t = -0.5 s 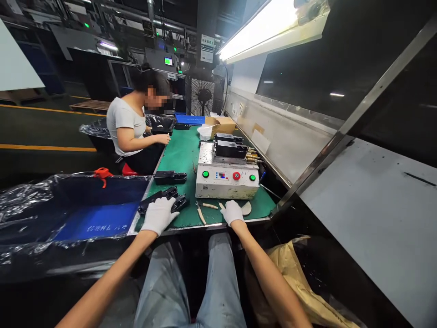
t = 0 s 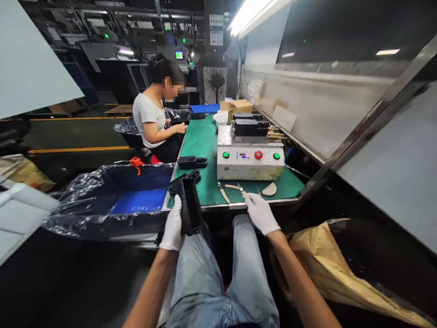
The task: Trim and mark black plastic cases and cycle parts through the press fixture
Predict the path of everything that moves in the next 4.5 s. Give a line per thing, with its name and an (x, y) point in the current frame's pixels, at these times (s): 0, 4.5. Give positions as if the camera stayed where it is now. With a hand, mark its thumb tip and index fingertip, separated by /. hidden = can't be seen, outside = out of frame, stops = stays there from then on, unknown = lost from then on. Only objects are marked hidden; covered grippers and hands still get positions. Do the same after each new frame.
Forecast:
black plastic case: (190, 205) (210, 275)
trimming knife: (245, 195) (227, 254)
left hand: (176, 196)/(187, 194) (205, 255)/(207, 246)
right hand: (246, 201)/(242, 198) (223, 247)/(215, 254)

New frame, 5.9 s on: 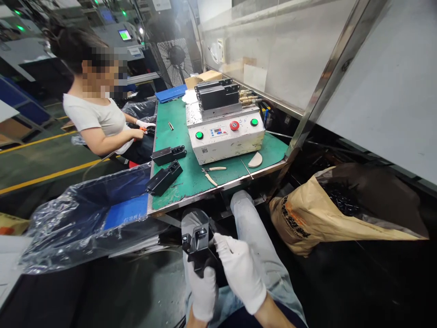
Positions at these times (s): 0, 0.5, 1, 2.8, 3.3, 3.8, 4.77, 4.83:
black plastic case: (201, 248) hidden hidden hidden (180, 181) stops
black plastic case: (165, 178) (165, 178) (165, 178) (165, 178) (165, 178) (165, 173) (133, 223) (149, 222)
trimming knife: (220, 243) (219, 242) (209, 220) (227, 250) (225, 258) (236, 195) (233, 208) (223, 211)
right hand: (215, 234)/(204, 245) (217, 228)/(212, 244) (203, 216)/(219, 234) (226, 245)/(232, 265) (218, 254)/(214, 264) (238, 198)/(237, 202) (231, 203)/(229, 214) (223, 212)/(219, 222)

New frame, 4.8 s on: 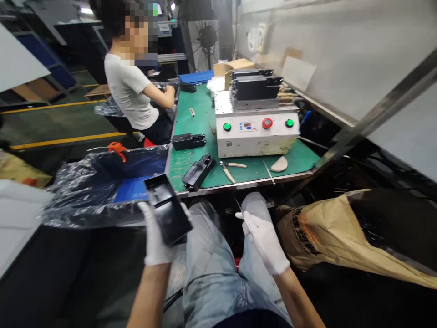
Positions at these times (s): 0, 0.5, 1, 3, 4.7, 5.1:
black plastic case: (167, 209) (177, 214) (186, 219) (222, 253) (223, 265) (223, 266)
trimming knife: (242, 213) (221, 256) (232, 238) (234, 231) (233, 220) (232, 216)
left hand: (136, 202)/(171, 191) (151, 215)/(165, 197) (163, 216)/(176, 203) (204, 231)/(213, 225) (207, 229)/(205, 215) (208, 228)/(218, 218)
right hand: (242, 214)/(236, 223) (217, 252)/(213, 255) (233, 235)/(230, 247) (234, 230)/(228, 243) (232, 215)/(239, 234) (229, 212)/(241, 232)

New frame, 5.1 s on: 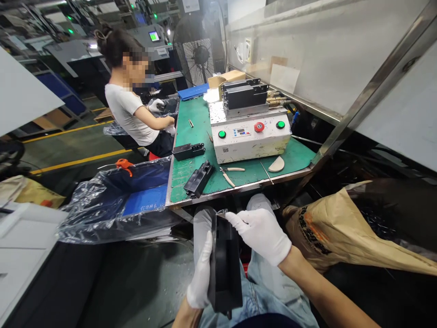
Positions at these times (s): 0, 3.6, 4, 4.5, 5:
black plastic case: (225, 264) hidden (233, 253) (238, 262) (222, 252)
trimming knife: (232, 217) (231, 251) (233, 234) (241, 219) (246, 223)
right hand: (228, 213)/(242, 232) (226, 251)/(243, 259) (229, 232)/(245, 242) (239, 216)/(246, 230) (237, 221)/(241, 235)

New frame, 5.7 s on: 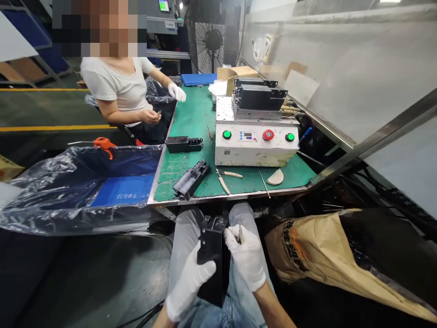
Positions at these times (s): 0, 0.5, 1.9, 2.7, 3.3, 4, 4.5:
black plastic case: (213, 261) (205, 246) hidden (221, 282) (225, 286) stops
trimming knife: (240, 235) (226, 224) (249, 183) stops
blue marker pen: (306, 134) (306, 134) (322, 127) (269, 230) (251, 230) (244, 248) (246, 254)
left hand: (214, 258)/(216, 235) (210, 261)/(204, 238) unknown
right hand: (227, 228)/(231, 245) (215, 226)/(214, 228) (306, 120)/(305, 137) (248, 220)/(251, 233) (233, 223)/(235, 233) (226, 239)/(233, 259) (229, 243)/(235, 263)

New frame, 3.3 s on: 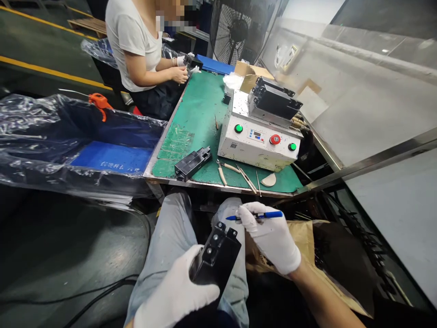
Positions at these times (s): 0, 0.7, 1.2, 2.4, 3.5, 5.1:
black plastic case: (216, 261) (215, 259) (215, 260) (195, 218) (185, 206) (151, 234)
blue marker pen: (255, 216) (247, 229) (248, 234) (226, 295) (238, 295) (234, 251)
left hand: (210, 292)/(213, 269) (212, 285)/(211, 268) (213, 283)/(211, 268) (204, 214)/(199, 209) (165, 197)/(190, 193) (169, 219)/(179, 213)
right hand: (239, 207)/(237, 216) (229, 220)/(232, 239) (233, 224)/(234, 241) (214, 281)/(204, 272) (223, 278)/(216, 270) (215, 237)/(209, 236)

